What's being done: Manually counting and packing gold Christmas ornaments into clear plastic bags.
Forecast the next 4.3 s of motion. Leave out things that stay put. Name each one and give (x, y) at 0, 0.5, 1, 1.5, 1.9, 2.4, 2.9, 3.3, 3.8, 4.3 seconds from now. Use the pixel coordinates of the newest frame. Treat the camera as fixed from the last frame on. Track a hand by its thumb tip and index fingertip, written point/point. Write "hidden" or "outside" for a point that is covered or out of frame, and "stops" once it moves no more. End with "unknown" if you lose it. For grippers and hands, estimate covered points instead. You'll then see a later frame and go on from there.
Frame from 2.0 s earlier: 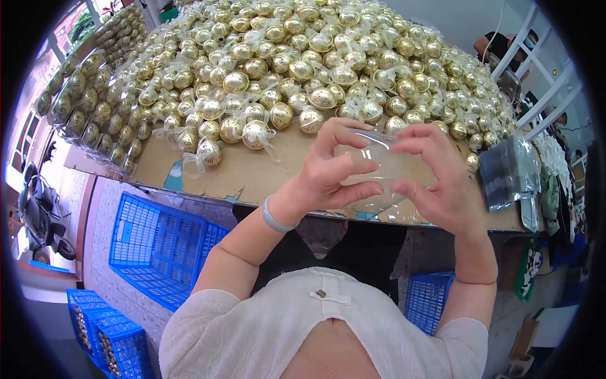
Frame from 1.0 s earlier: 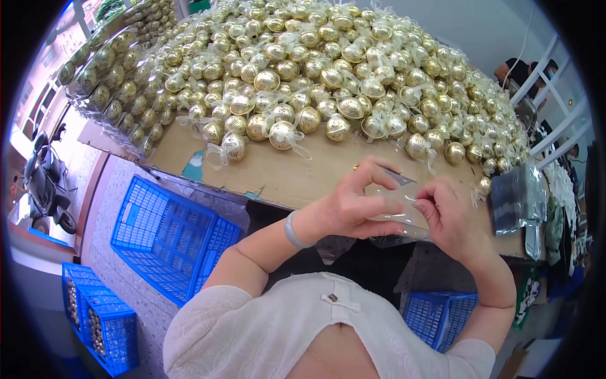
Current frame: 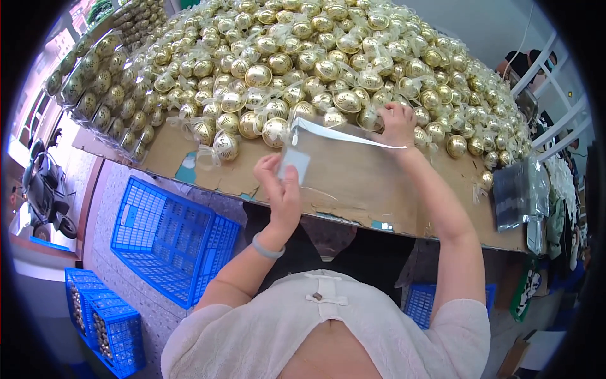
clear plastic box: (343, 171) (348, 175) (352, 182) (354, 182) (357, 182) (348, 181) (358, 180) (356, 184) (353, 180) (352, 186)
gold bell ornament: (371, 118) (358, 126) (372, 191) hidden hidden hidden hidden hidden hidden hidden
gold bell ornament: hidden hidden hidden hidden hidden hidden (389, 113) (421, 166) (407, 189) (412, 203)
left hand: (286, 169)/(278, 155) (309, 179)/(313, 145) (307, 179)/(312, 140) (313, 182)/(322, 151) (316, 183)/(327, 153) (317, 185)/(327, 153) (318, 186)/(328, 155) (315, 182)/(326, 153) (310, 178)/(322, 151) (310, 181)/(326, 156)
right hand: (372, 129)/(383, 112) (363, 144)/(364, 121) (376, 206)/(378, 180) (385, 186)/(377, 180) (368, 130)/(356, 109) (347, 120)/(347, 100) (389, 112)/(390, 101) (425, 164)/(425, 153) (407, 201)/(406, 174) (421, 218)/(414, 188)

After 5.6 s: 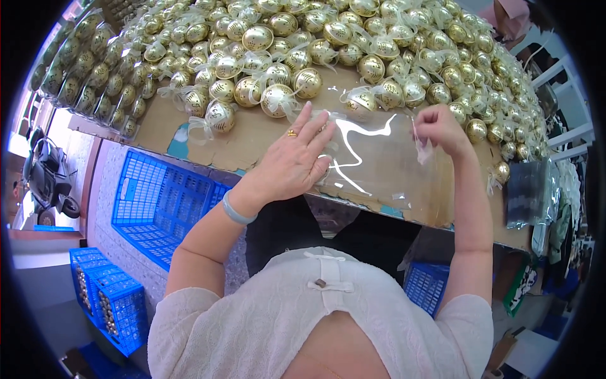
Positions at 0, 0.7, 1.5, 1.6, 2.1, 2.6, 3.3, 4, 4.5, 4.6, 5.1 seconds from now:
clear plastic box: (360, 157) (366, 159) (372, 163) (376, 163) (377, 182) (377, 182) (377, 182) (377, 182) (365, 160) stops
gold bell ornament: hidden (443, 166) (471, 120) (466, 115) (469, 89) (470, 121) (542, 200) hidden hidden hidden hidden
gold bell ornament: hidden (419, 131) (443, 139) (441, 118) (406, 104) (400, 146) (357, 135) (398, 184) (447, 184) (419, 182) (363, 151)
left hand: (328, 162)/(337, 128) (322, 162)/(338, 119) (337, 166)/(346, 121) (336, 166)/(347, 122) (403, 136)/(397, 64) (405, 127)/(410, 119) (361, 92)/(366, 98) (359, 75)/(407, 73) (343, 158)/(350, 109) (338, 163)/(346, 114) (333, 168)/(354, 131)
right hand: (411, 130)/(412, 133) (432, 172)/(442, 148) (464, 136)/(463, 113) (464, 122)/(461, 100) (500, 95)/(444, 58) (505, 120)/(431, 92) (548, 183)/(543, 168) (398, 194)/(425, 139) (440, 192)/(455, 165) (416, 193)/(426, 163) (350, 164)/(354, 132)

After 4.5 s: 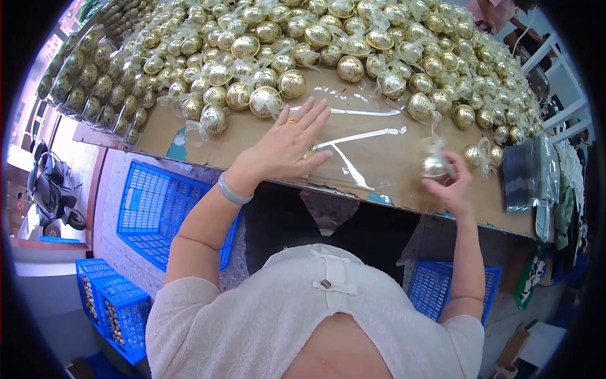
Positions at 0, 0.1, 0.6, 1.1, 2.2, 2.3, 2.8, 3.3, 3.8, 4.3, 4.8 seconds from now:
clear plastic box: (346, 147) (344, 149) (349, 151) (351, 153) (354, 150) (354, 150) (347, 159) (345, 156) (334, 159) (351, 161) (366, 157)
gold bell ornament: (435, 168) (406, 168) (346, 140) (336, 131) stops
gold bell ornament: (474, 155) (474, 155) (474, 155) (474, 155) (359, 157) (351, 153) (374, 165) stops
left hand: (326, 148)/(330, 101) (323, 154)/(327, 107) (318, 159)/(336, 123) (316, 158)/(336, 130) (316, 154)/(334, 131) (316, 155)/(335, 132) (323, 166)/(342, 152) (319, 169)/(337, 154) (318, 172)/(335, 157) (323, 162)/(340, 147) (349, 163)/(364, 147)
right hand: (429, 178)/(443, 150) (406, 181)/(414, 150) (337, 155)/(339, 126) (454, 152)/(469, 155) (358, 182)/(349, 154) (352, 181)/(344, 154) (394, 157)/(396, 149) (480, 103)/(490, 105) (507, 100)/(506, 114) (489, 105)/(500, 109) (532, 85)/(532, 89)

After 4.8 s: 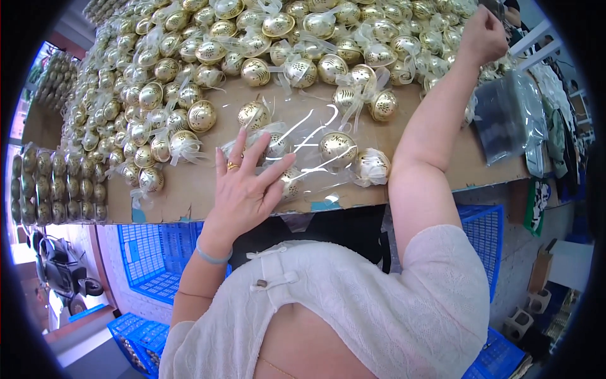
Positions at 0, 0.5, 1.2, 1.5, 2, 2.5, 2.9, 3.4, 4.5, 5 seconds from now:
gold bell ornament: (371, 167) (374, 150) hidden hidden hidden hidden hidden hidden hidden hidden
gold bell ornament: (337, 149) (337, 149) (343, 127) (325, 93) (331, 105) stops
gold bell ornament: hidden (461, 115) (461, 115) (461, 115) (456, 109) (380, 169) (332, 173) (325, 154) stops
gold bell ornament: hidden hidden hidden hidden hidden hidden hidden hidden (353, 171) (325, 173)
right hand: (481, 10)/(482, 14) (372, 169)/(371, 129) (337, 144)/(341, 111) (343, 104)/(343, 74) (444, 113)/(467, 107) (383, 179)/(387, 144) (358, 180)/(347, 153) (339, 171)/(331, 144) (370, 184)/(360, 155) (357, 166)/(349, 157)

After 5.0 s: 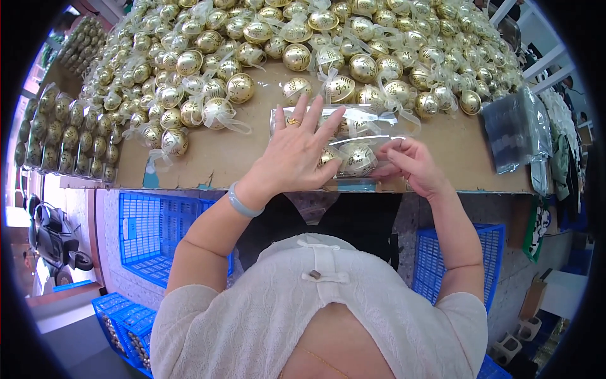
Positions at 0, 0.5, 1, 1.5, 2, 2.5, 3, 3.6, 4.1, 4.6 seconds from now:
clear plastic box: (333, 144) (313, 119) (320, 114) (313, 118) (315, 120) (320, 123) (318, 121) (321, 122) (321, 115) (328, 121)
left hand: (334, 157)/(342, 108) (294, 120)/(258, 71) (301, 112)/(288, 82) (295, 97)/(293, 102) (295, 93)/(294, 99) (299, 104)/(302, 103) (332, 126)/(316, 94) (331, 127)/(319, 94) (328, 114)/(321, 97) (333, 120)/(327, 97)
right hand: (389, 154)/(382, 146) (351, 92)/(357, 76) (354, 90)/(365, 89) (358, 92)/(357, 89) (339, 95)/(345, 96) (345, 96)/(352, 88) (344, 95)/(345, 82) (341, 106)/(341, 86) (343, 120)/(346, 100) (380, 105)/(378, 99)

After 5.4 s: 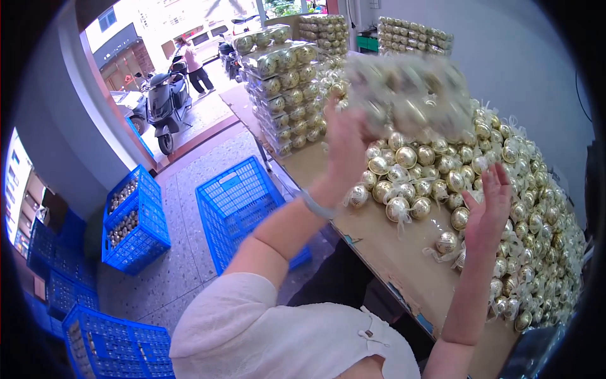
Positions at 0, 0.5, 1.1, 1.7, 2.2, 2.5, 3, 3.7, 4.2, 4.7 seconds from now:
clear plastic box: (407, 98) (272, 40) (276, 37) hidden hidden hidden hidden hidden hidden hidden
bunch of gold ornaments: (390, 197) (390, 197) (390, 197) (390, 197) (385, 204) (392, 195) (400, 195) (465, 250) (477, 248) (484, 268)
left hand: (358, 109)/(342, 91) (244, 37)/(244, 39) (250, 39)/(246, 38) (253, 38)/(239, 30) (350, 145)/(351, 145) (379, 152)/(368, 144) (384, 150)/(368, 139) (442, 264)/(460, 267) (460, 252)/(474, 258) (462, 282)/(481, 282)
right hand: (491, 180)/(492, 173) (500, 213)/(502, 203) (495, 231)/(495, 223) (456, 230)/(457, 225) (346, 202)/(347, 189) (385, 213)/(387, 199) (401, 221)/(407, 204) (461, 272)/(472, 256) (471, 265)/(483, 251) (486, 305)/(518, 296)

